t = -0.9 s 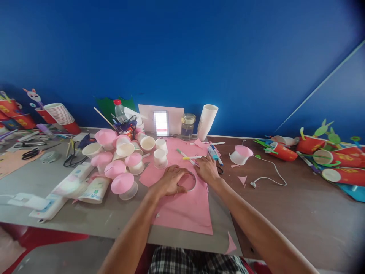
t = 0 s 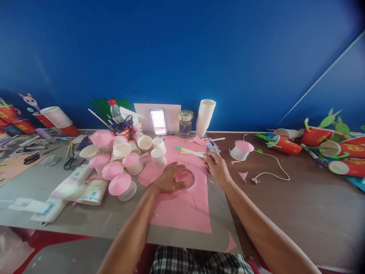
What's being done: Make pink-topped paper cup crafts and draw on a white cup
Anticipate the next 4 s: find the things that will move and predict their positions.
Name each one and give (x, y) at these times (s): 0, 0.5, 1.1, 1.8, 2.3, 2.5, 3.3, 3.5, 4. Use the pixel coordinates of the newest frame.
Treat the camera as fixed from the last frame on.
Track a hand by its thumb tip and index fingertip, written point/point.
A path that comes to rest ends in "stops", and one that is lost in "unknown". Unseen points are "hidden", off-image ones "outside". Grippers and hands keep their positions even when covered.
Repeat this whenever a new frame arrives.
white marker pen: (193, 153) (190, 159) (191, 164) (203, 153) (197, 157) (196, 157) (189, 158) (187, 158) (186, 160)
green marker cap: (178, 148) (173, 160) (173, 168) (185, 151) (196, 148) (197, 149) (185, 148) (185, 148) (183, 151)
lavender marker cap: hidden (210, 159) (209, 160) (219, 155) hidden hidden hidden hidden hidden
left hand: (186, 186)/(188, 172) (175, 164)/(170, 152) (178, 169)/(181, 167) (189, 193)/(187, 167) (186, 195)/(188, 168) (186, 194)/(187, 168) (167, 172)/(175, 170) (170, 174)/(175, 172) (171, 174)/(175, 173)
right hand: (205, 156)/(203, 157) (206, 158)/(205, 158) (206, 158)/(204, 159) (216, 153)/(215, 153) (198, 170)/(192, 166) (199, 173)/(192, 167) (187, 187)/(186, 167) (184, 188)/(184, 168) (184, 188)/(184, 168)

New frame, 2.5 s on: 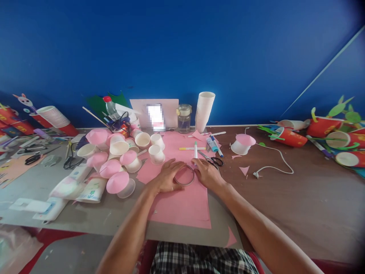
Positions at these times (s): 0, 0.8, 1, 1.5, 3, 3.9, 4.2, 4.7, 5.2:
white marker pen: (196, 153) (188, 154) (186, 154) (185, 155) stops
green marker cap: (196, 145) (184, 143) (184, 143) (182, 146) (179, 147) stops
left hand: (185, 190)/(187, 164) (166, 169)/(174, 167) (169, 171)/(174, 168) (170, 171)/(174, 169) (169, 173)/(173, 168) (169, 173)/(173, 168) (168, 170)/(173, 166) (172, 167)/(176, 165) (177, 177)/(183, 166)
right hand: (198, 168)/(191, 163) (186, 183)/(185, 163) (183, 184)/(183, 164) (183, 184)/(183, 165) (183, 183)/(181, 166) stops

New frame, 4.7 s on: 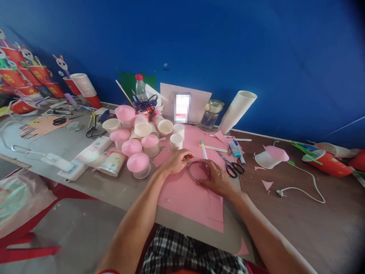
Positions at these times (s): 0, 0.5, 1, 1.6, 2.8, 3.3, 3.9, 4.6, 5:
white marker pen: (204, 152) (205, 151) (221, 146) (233, 157) (234, 158) (219, 153) (215, 151) (228, 167) (243, 160)
green marker cap: (202, 142) (202, 141) (215, 135) (212, 161) (214, 161) (199, 155) (196, 154) (206, 167) (218, 162)
lavender marker cap: hidden hidden hidden (254, 153) (258, 154) (238, 158) (224, 160) hidden hidden
left hand: (191, 160)/(194, 159) (194, 172)/(201, 162) (192, 172)/(198, 162) (196, 164)/(199, 159) (207, 170)/(206, 161) (197, 156)/(198, 158) (196, 155)/(197, 156) (208, 169)/(208, 170) (203, 164)/(200, 169)
right hand: (199, 180)/(199, 161) (197, 179)/(198, 161) (216, 164)/(218, 151) (260, 149)/(250, 150) (247, 152)/(236, 156) (263, 149)/(252, 153) (229, 164)/(223, 151) (223, 164)/(213, 165) (241, 155)/(233, 160)

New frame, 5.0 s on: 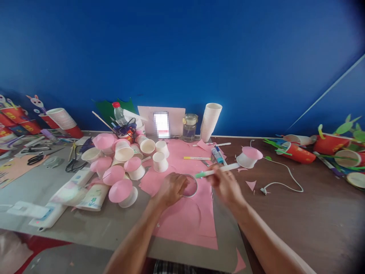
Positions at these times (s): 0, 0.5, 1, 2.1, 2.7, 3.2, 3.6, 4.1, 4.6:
white marker pen: (220, 170) (213, 174) (257, 159) (202, 180) (202, 180) (209, 176) (216, 172) (216, 174) (213, 173)
green marker cap: (199, 175) (194, 178) hidden (159, 168) hidden hidden hidden hidden hidden
left hand: (186, 180)/(185, 185) (192, 180)/(192, 180) unknown
right hand: (217, 165)/(212, 171) (207, 171)/(201, 176) (241, 156)/(239, 164) (193, 188)/(192, 172) (193, 187)/(192, 173) (204, 178)/(199, 165) (214, 170)/(204, 165) (212, 169)/(203, 168) (205, 168)/(205, 176)

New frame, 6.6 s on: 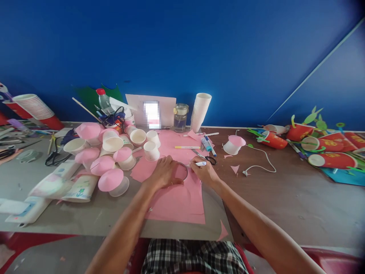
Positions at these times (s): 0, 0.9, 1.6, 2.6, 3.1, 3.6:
white marker pen: (198, 164) (197, 191) (202, 201) (189, 199) (195, 202) (178, 195)
right hand: (192, 163)/(193, 169) (190, 186)/(189, 190) (195, 201)/(187, 195) (184, 196)/(177, 192) (192, 200)/(184, 195) (175, 192)/(169, 188)

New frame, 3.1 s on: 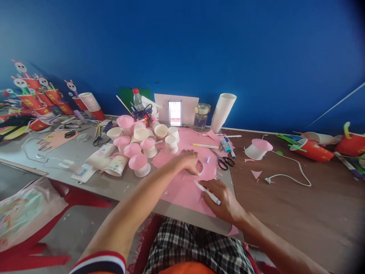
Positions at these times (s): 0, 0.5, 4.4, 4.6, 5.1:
round ring template: (197, 167) (198, 167) (197, 167) (197, 166) (171, 162)
white marker pen: (208, 193) (192, 184) (220, 146) (231, 144) (224, 153)
left hand: (200, 177)/(198, 158) (197, 173)/(200, 162) (200, 177)/(201, 170) (199, 177)/(198, 167) (173, 167)/(169, 155)
right hand: (205, 191)/(198, 185) (190, 182)/(184, 177) (216, 146)/(218, 150) (229, 143)/(225, 145) (223, 157)/(221, 150)

